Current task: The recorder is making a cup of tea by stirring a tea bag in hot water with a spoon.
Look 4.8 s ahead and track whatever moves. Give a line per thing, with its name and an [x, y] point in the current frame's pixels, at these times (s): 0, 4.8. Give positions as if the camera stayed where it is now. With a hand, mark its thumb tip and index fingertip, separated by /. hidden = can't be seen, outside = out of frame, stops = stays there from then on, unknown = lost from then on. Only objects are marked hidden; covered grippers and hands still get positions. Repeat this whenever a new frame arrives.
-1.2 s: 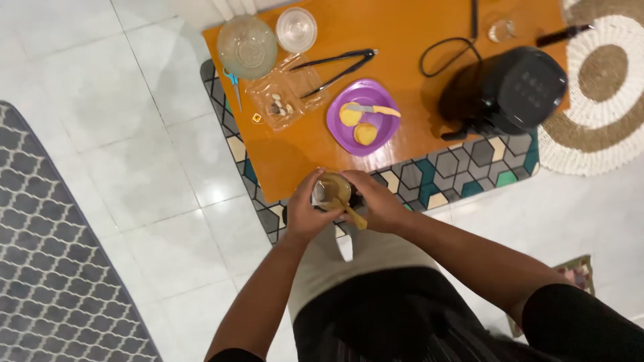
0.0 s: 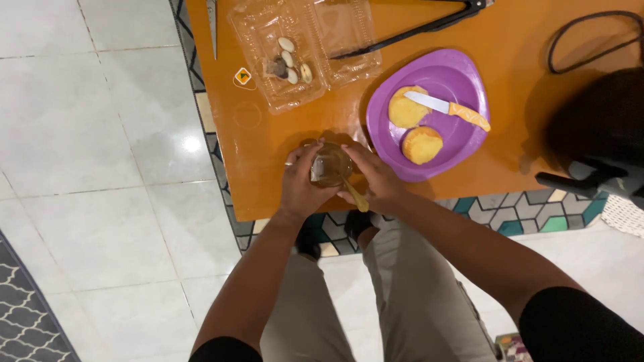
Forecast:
clear drinking glass: [330, 166] [275, 138]
gold spoon: [353, 192] [301, 141]
tea bag with string: [319, 169] [268, 144]
left hand: [339, 180]/[322, 144] [270, 314]/[279, 316]

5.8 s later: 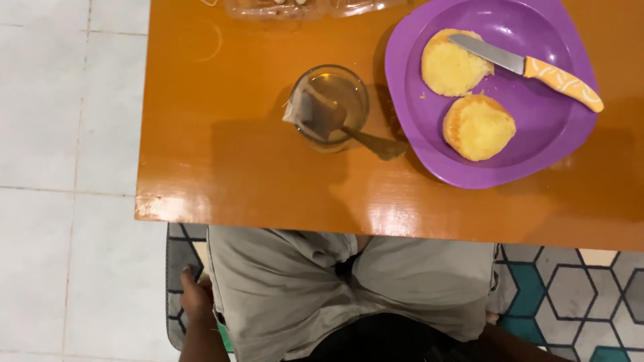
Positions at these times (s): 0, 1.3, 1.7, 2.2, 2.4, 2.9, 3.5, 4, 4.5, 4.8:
clear drinking glass: [330, 107] [330, 107] [330, 107] [330, 107] [352, 54] [357, 54] [367, 55] [383, 26] stops
gold spoon: [366, 140] [366, 140] [366, 140] [366, 140] [388, 88] [390, 100] [404, 103] [411, 103] [407, 88] [423, 68]
tea bag with string: [312, 112] [312, 112] [312, 112] [312, 112] [333, 60] [339, 69] [350, 72] [363, 57] outside outside
purple plate with buns and knife: [492, 85] [492, 85] [492, 85] [492, 85] [492, 85] [536, 44] outside stops
left hand: [186, 267]/[208, 279] [215, 272]/[222, 282] [120, 189]/[125, 174] [313, 113]/[340, 0] [324, 121]/[351, 33] [330, 115]/[353, 44] [334, 118]/[348, 45] [313, 70]/[318, 63] outside outside
right hand: [641, 239]/[612, 238] [487, 200]/[471, 205] [500, 228]/[481, 231] [561, 227]/[544, 231] [563, 167]/[544, 162] [576, 150]/[567, 150] [601, 168]/[590, 178] [542, 124]/[552, 116] [404, 103]/[421, 70] [422, 74]/[431, 56]

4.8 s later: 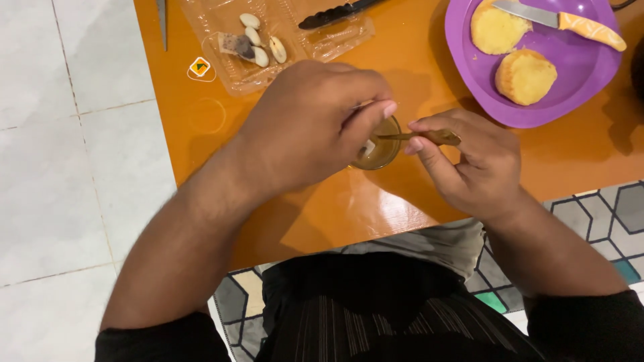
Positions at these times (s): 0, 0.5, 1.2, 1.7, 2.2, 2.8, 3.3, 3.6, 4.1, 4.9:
gold spoon: [413, 136] [426, 131] [427, 134] [441, 137] [443, 144] [467, 141] [440, 153] [435, 145] [437, 147] [420, 135]
tea bag with string: [368, 150] [390, 140] [377, 150] [359, 140] [353, 148] [355, 132] [353, 117] [345, 131] stops
left hand: [391, 105]/[381, 106] [402, 108]/[374, 107] [374, 150]/[361, 141] [329, 174]/[323, 169] [307, 143]/[315, 145] [324, 71]/[324, 81] [315, 123]/[317, 129] [318, 154]/[319, 159] [316, 172]/[315, 120] [319, 165]/[315, 161]
right hand: [413, 141]/[417, 125] [426, 132]/[432, 123] [435, 135]/[443, 123] [458, 128]/[463, 122] [456, 147]/[462, 139] [495, 155]/[491, 144] [458, 161]/[459, 156] [458, 150]/[455, 149] [458, 150]/[457, 144] [433, 139]/[436, 135]

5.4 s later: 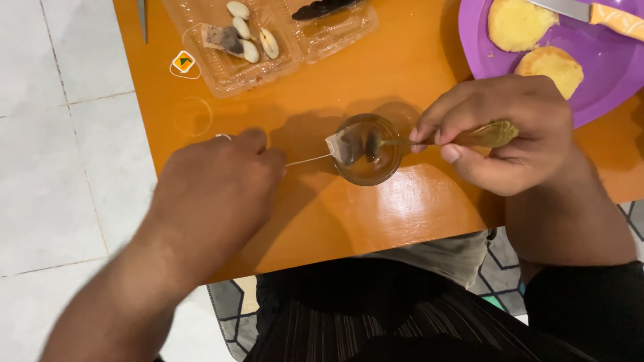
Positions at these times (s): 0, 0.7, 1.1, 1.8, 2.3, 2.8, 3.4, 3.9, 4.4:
gold spoon: [428, 140] [439, 129] [476, 127] [445, 142] [446, 144] [466, 139] [455, 144] [455, 143] [448, 149]
tea bag with string: [343, 146] hidden hidden [373, 166] hidden hidden hidden hidden hidden
left hand: [255, 183]/[255, 184] [363, 144]/[368, 137] [391, 155]/[396, 150] [348, 152]/[340, 153] [375, 167]/[367, 165] [379, 169]/[385, 157] [363, 170]/[382, 157] [364, 179]/[377, 163] [358, 172]/[381, 152]
right hand: [447, 139]/[447, 135] [443, 133]/[441, 128] [449, 137]/[448, 130] [459, 139]/[458, 134] [453, 143]/[456, 137] [452, 141]/[457, 134] [452, 141]/[454, 136] [447, 145]/[451, 138] [420, 146]/[434, 139]

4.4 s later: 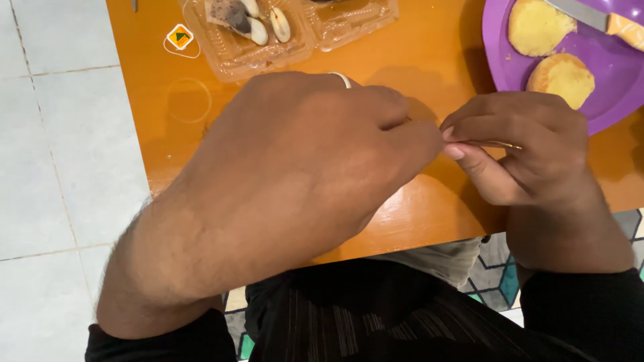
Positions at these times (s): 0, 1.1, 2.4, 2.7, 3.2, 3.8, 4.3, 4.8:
gold spoon: [475, 143] [496, 137] [451, 141] [459, 143] [469, 156] [462, 145] [458, 154] [447, 146]
tea bag with string: hidden hidden hidden [413, 172] [395, 154] [382, 147] [370, 146] [347, 150]
left hand: [386, 166]/[415, 145] [387, 159]/[385, 150] [368, 171]/[378, 150] [399, 175]/[391, 169] [374, 166]/[361, 157] [314, 135]/[299, 125] [300, 114]/[283, 113] [278, 92]/[274, 93]
right hand: [443, 138]/[460, 132] [457, 137]/[472, 117] [449, 129]/[461, 127] [454, 135]/[467, 132] [455, 148]/[464, 145] [452, 141]/[464, 136] [451, 150]/[460, 142] [451, 138]/[461, 130]

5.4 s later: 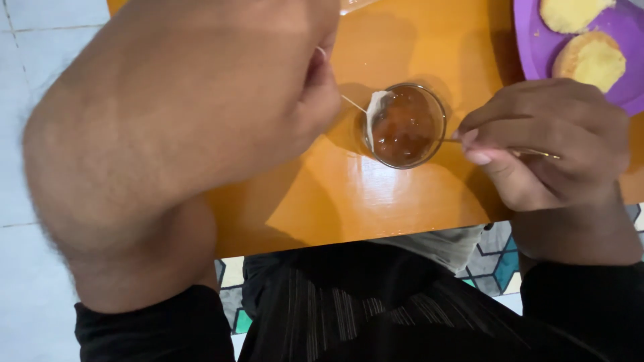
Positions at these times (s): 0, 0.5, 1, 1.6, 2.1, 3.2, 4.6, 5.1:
gold spoon: [473, 144] [460, 141] [461, 133] [462, 139] [459, 145] [450, 149] [452, 147] [454, 142]
tea bag with string: [377, 116] [379, 106] [382, 105] [383, 105] [383, 104] [382, 101] stops
left hand: [311, 54]/[292, 45] [303, 36]/[286, 33] [312, 23]/[291, 21] [305, 31]/[275, 46] [305, 29]/[276, 44] [299, 31]/[280, 41] [296, 31]/[270, 51] [297, 29]/[272, 48]
right hand: [465, 130]/[482, 130] [465, 138]/[474, 135] [460, 140]/[472, 140] [460, 152]/[474, 150] [458, 157]/[472, 150] [449, 157]/[460, 151] [454, 154]/[466, 148] [453, 146]/[465, 141]

